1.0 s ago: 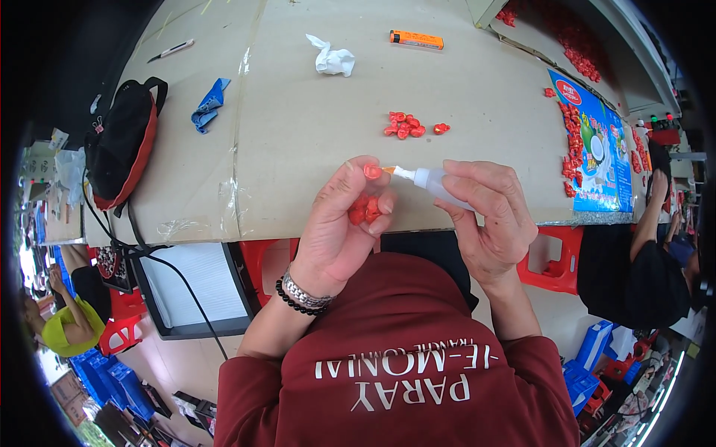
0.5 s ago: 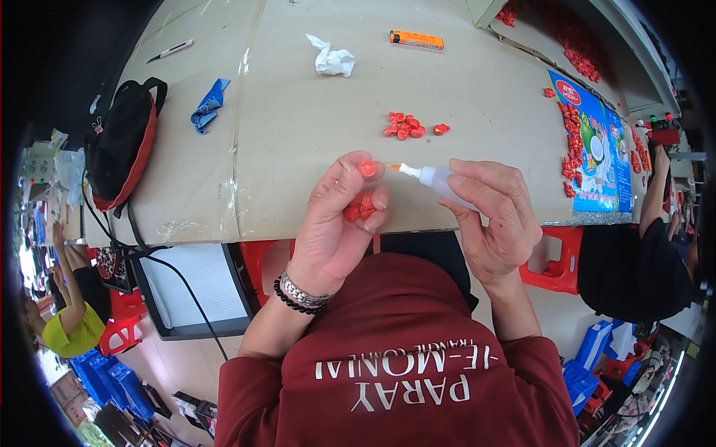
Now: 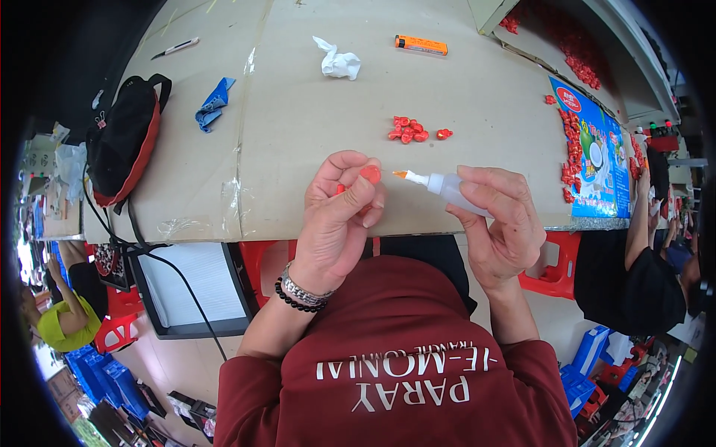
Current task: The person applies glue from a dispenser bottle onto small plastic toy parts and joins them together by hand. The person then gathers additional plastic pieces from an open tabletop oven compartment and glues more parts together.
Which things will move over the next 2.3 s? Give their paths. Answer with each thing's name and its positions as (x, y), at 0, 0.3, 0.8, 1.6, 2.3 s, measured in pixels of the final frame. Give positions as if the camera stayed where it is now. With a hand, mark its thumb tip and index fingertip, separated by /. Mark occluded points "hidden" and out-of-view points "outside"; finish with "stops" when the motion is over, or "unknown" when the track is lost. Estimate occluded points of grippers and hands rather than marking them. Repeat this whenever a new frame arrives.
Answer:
translucent glue bottle with orange tip: (451, 189) (454, 188) (460, 186) (354, 52) (363, 140)
handful of small red plastic toy parts: (360, 180) (355, 185) (353, 188) (319, 184) (310, 187)
crumpled white tissue: (339, 64) (339, 64) (339, 64) (331, 59) (297, 152)
left hand: (364, 178)/(362, 158) (373, 186)/(355, 157) (376, 192)/(355, 161) (305, 174)/(312, 157) (308, 182)/(312, 174)
right hand: (452, 202)/(467, 187) (452, 202)/(471, 185) (453, 199)/(475, 180) (348, 68)/(346, 45) (329, 172)/(313, 163)

